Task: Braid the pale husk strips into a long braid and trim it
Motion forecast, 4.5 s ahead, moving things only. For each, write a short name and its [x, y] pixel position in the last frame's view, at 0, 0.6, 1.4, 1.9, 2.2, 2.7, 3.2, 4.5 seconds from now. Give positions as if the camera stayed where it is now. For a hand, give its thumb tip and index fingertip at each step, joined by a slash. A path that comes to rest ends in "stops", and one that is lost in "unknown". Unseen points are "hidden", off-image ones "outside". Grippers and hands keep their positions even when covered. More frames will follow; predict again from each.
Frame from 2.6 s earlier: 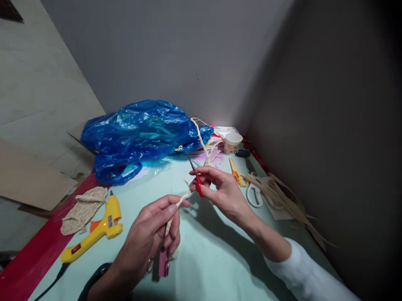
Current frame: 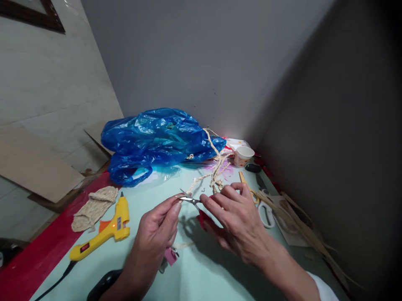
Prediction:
red-handled scissors: [199, 209] [240, 183] [244, 175] [247, 173] [246, 175] [240, 182] [234, 186] [207, 222]
pale husk braid: [202, 179] [199, 180] [215, 193] [216, 197] [216, 199] [217, 199] [217, 197] [191, 181]
pink binder clip: [170, 256] [167, 263] [182, 248] hidden hidden hidden [189, 257] hidden
left hand: [185, 203]/[186, 194] [179, 203]/[184, 205] [192, 213]/[199, 221] [197, 225]/[197, 223] [198, 224]/[198, 220] [200, 226]/[195, 235] [207, 221]/[211, 220] [191, 212]/[194, 208]
right hand: [204, 214]/[200, 202] [233, 188]/[229, 179] [230, 182]/[234, 171] [233, 182]/[239, 171] [231, 185]/[236, 173] [225, 193]/[230, 178] [221, 198]/[224, 183] [212, 232]/[208, 216]

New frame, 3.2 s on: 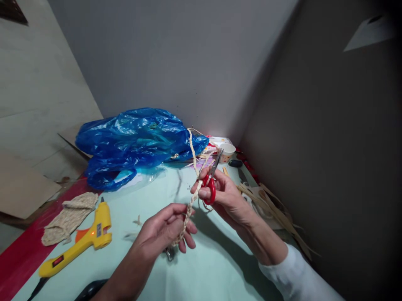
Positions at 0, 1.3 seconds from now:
red-handled scissors: [211, 179] [188, 216]
pale husk braid: [197, 191] [172, 178]
left hand: [187, 214]/[192, 214] [171, 208]/[176, 204]
right hand: [199, 191]/[203, 178] [193, 225]/[189, 211]

